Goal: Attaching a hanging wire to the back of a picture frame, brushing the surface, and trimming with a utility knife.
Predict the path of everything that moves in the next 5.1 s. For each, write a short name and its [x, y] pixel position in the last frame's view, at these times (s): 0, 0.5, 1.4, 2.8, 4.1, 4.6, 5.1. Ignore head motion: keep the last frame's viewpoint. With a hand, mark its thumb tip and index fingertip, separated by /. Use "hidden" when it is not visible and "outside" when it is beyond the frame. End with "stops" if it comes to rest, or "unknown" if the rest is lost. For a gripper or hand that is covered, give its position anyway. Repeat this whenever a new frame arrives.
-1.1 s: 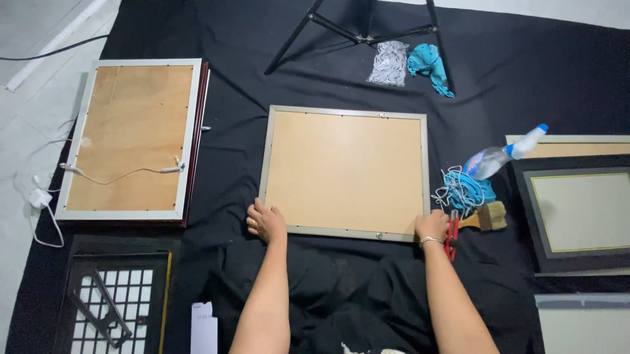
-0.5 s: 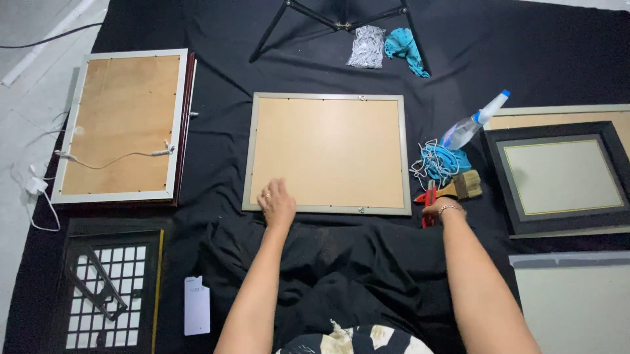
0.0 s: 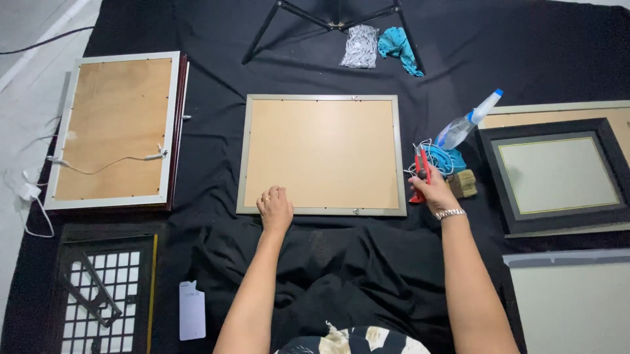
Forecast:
red utility knife: [421, 175] [410, 187] [410, 194] [408, 199] [411, 196] stops
right hand: [411, 176]/[419, 166] [414, 177]/[409, 178] [409, 197]/[411, 191] [411, 201]/[411, 195] [417, 200]/[415, 195] stops

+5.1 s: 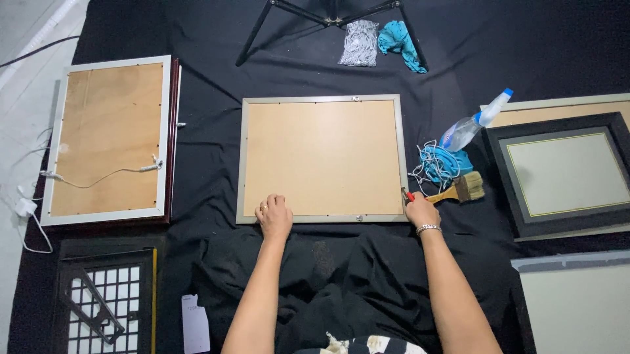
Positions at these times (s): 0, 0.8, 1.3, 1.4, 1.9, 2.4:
left hand: [287, 210]/[283, 200] [287, 209]/[286, 201] [377, 212]/[382, 206] [387, 209]/[391, 205] [392, 215]/[395, 214] [394, 218]/[397, 214]
right hand: [414, 203]/[412, 197] [416, 196]/[412, 199] [408, 191]/[406, 199] [407, 194]/[405, 203] [406, 197]/[404, 213] [410, 190]/[414, 199]

